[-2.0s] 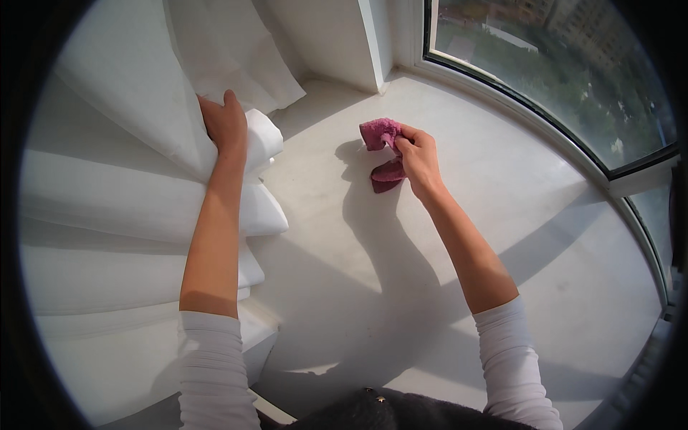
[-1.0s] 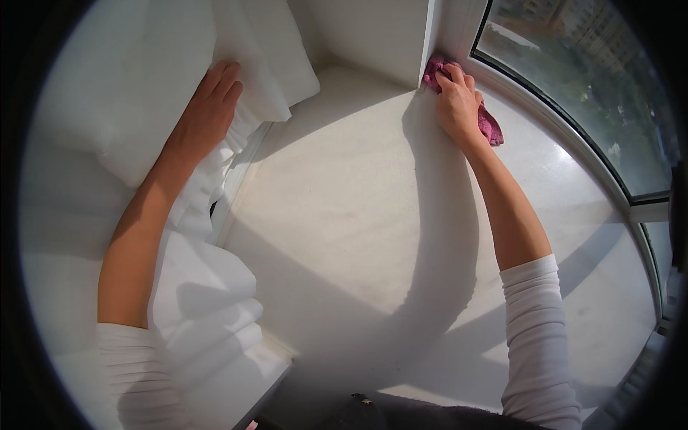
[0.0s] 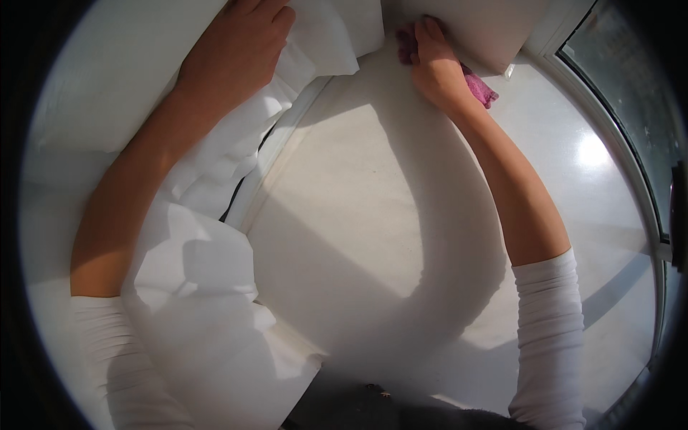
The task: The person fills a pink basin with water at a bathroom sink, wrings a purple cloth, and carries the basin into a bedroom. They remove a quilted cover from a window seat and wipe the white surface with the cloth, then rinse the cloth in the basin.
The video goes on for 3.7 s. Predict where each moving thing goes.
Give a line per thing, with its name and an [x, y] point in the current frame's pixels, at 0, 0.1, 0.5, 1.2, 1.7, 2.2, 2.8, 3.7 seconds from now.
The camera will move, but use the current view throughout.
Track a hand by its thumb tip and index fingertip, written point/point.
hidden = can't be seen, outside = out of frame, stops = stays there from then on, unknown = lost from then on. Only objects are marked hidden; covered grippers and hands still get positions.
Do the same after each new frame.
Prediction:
purple cloth: [446, 70] [461, 62] [309, 206] [375, 271] [394, 169] [395, 196] [539, 214] [390, 197]
white sheer curtain: [231, 124] [230, 119] [213, 133] [168, 189] [198, 35] stops
left hand: [269, 34]/[271, 12] [277, 27]/[272, 7] [266, 35]/[265, 17] [474, 16]/[448, 19] [110, 288]/[90, 274] unknown
right hand: [412, 49]/[408, 27] [390, 45]/[386, 22] [293, 246]/[266, 233] [345, 294]/[313, 289] [425, 187]/[406, 163] [409, 218]/[397, 201] [536, 230]/[541, 209] [362, 205]/[358, 177]

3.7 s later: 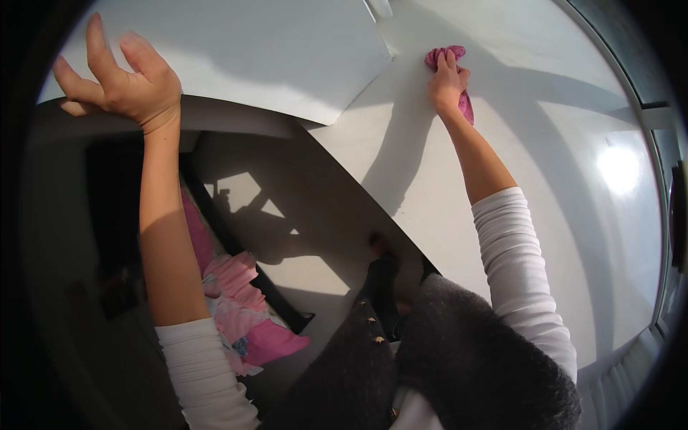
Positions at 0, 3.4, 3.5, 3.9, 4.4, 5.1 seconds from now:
purple cloth: [451, 73] [337, 237] [339, 218] [282, 252] [245, 306] [321, 362]
right hand: [431, 76]/[430, 58] [351, 245]/[344, 234] [354, 241]/[347, 227] [280, 242]/[273, 241] [239, 304]/[233, 303] [302, 341]/[298, 342]

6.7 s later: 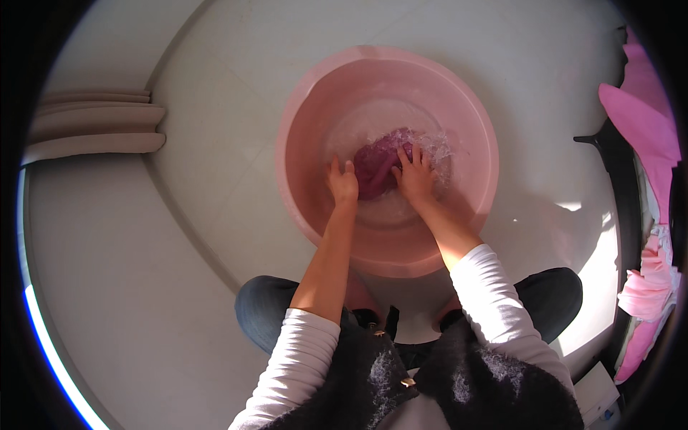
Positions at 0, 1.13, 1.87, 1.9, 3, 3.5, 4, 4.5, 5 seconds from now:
purple cloth: [378, 164] [389, 157] [404, 164] [399, 161] [406, 151] [398, 201] [399, 183] [400, 168] [435, 176]
left hand: [350, 161]/[336, 155] [344, 150]/[342, 145] [383, 172]/[394, 159] [384, 171]/[396, 159] [381, 179]/[391, 145] [394, 194]/[429, 166] [381, 171]/[380, 159] [361, 174]/[365, 152] [395, 195]/[388, 159]
right hand: [391, 175]/[391, 153] [402, 192]/[394, 183] [435, 180]/[431, 159] [429, 182]/[426, 157] [391, 176]/[399, 141] [391, 218]/[403, 207] [398, 171]/[396, 158] [405, 171]/[402, 151] [428, 200]/[434, 163]

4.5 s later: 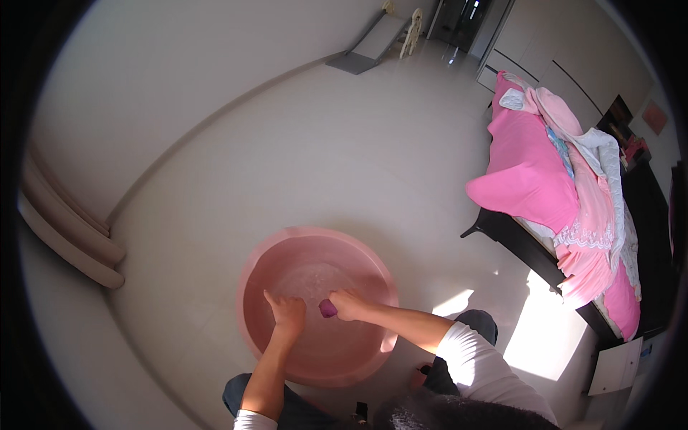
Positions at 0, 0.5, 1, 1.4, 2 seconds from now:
purple cloth: [328, 309] [354, 306] [359, 319] [421, 352] [630, 282]
left hand: [302, 318]/[301, 302] [329, 325]/[319, 303] [341, 330]/[336, 324] [424, 366]/[406, 352] [638, 293]/[622, 283]
right hand: [332, 309]/[327, 297] [353, 322]/[351, 298] [355, 333]/[363, 313] [407, 366]/[420, 349] [639, 297]/[625, 283]

